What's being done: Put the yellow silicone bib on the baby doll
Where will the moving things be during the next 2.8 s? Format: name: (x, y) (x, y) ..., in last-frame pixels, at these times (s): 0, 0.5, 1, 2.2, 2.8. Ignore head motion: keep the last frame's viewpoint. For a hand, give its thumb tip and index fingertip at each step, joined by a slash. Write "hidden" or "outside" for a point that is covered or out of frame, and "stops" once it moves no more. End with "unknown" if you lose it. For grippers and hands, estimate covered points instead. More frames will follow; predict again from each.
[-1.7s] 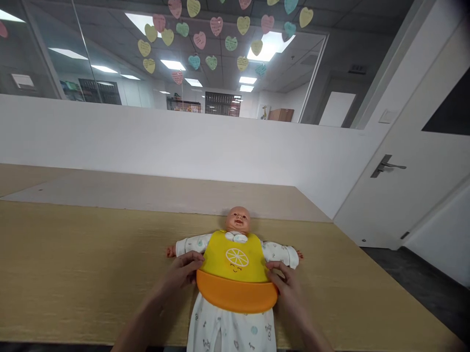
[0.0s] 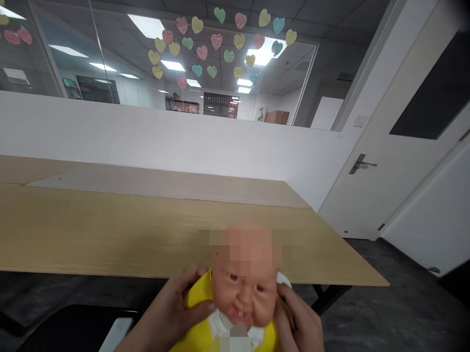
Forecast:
yellow silicone bib with orange pocket: (202, 328) outside outside stops
baby doll in white pajamas: (239, 308) outside outside outside outside
left hand: (217, 302)/(215, 288) outside outside outside outside

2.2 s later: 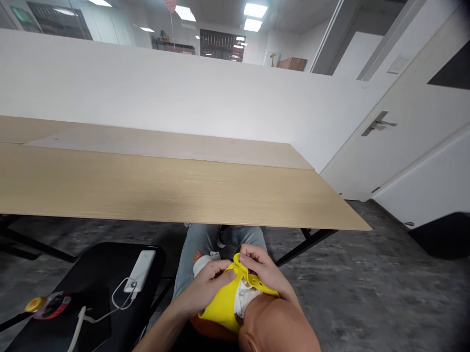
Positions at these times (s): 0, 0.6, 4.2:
yellow silicone bib with orange pocket: (224, 301) (222, 302) (242, 244)
baby doll in white pajamas: (255, 312) (254, 313) (260, 198)
left hand: (239, 274)/(237, 282) (237, 276)/(242, 284) (234, 193)/(238, 182)
right hand: (239, 257)/(247, 266) (236, 258)/(241, 264) (283, 201)/(277, 200)

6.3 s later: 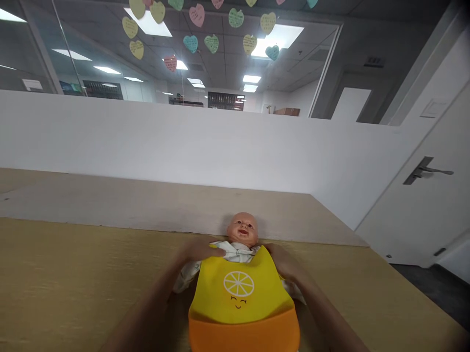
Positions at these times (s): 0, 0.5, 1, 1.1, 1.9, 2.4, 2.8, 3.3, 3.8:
yellow silicone bib with orange pocket: (240, 298) (242, 303) (241, 296) (241, 298) (243, 295) (238, 286) (240, 280) stops
left hand: (224, 254)/(225, 250) (221, 240)/(211, 253) (220, 218)/(217, 229) (223, 228)/(218, 231) (219, 246)/(223, 242) (215, 242)/(222, 241) (216, 242)/(223, 239) (217, 250)/(223, 246) (229, 246)/(229, 248)
right hand: (261, 257)/(258, 262) (280, 233)/(276, 231) (292, 206)/(296, 202) (282, 209)/(289, 203) (260, 252)/(263, 242) (267, 243)/(262, 227) (264, 240)/(259, 233) (260, 245)/(255, 240) (254, 247)/(249, 244)

